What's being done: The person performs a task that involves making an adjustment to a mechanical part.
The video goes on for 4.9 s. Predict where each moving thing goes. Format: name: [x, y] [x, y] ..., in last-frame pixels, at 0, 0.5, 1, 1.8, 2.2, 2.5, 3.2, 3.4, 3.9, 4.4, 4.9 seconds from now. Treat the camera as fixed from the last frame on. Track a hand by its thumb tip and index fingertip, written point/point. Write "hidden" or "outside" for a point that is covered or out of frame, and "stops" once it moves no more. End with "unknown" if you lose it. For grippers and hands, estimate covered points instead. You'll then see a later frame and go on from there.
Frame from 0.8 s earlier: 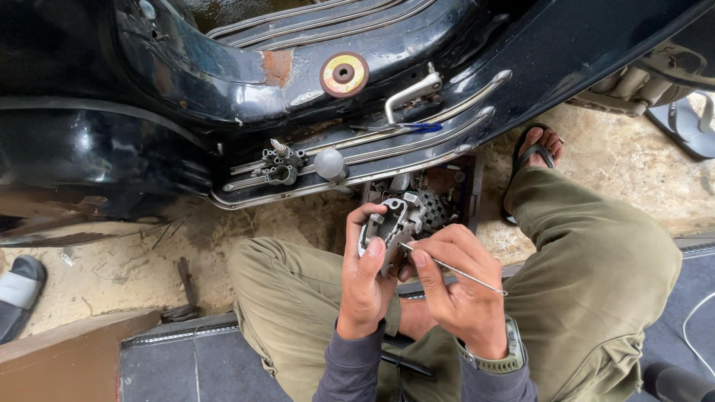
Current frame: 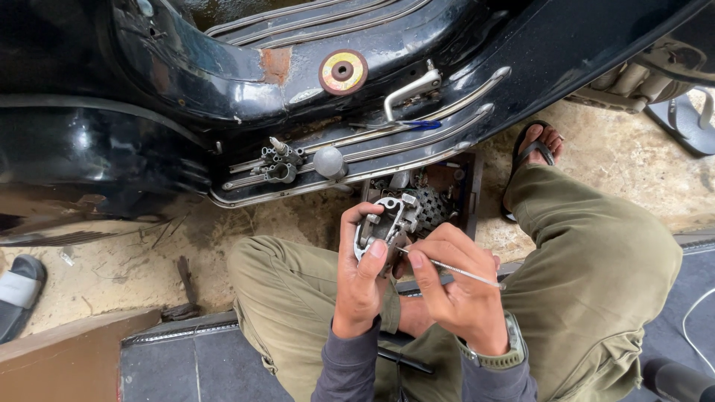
thin metal rod with looped end: [450, 268] [456, 265] [457, 264] [455, 264] [453, 264] [451, 262] [457, 258] [454, 259] [454, 256] [453, 253] [459, 254]
right hand: [415, 251]/[411, 258] [418, 251]/[414, 258] [420, 250]/[416, 255] [418, 247]/[414, 248] [415, 247]/[413, 254] [415, 248]/[408, 254] [423, 244]/[415, 256] [419, 243]/[415, 252] [419, 244]/[415, 251] [418, 243]/[413, 248] [423, 236]/[408, 249]

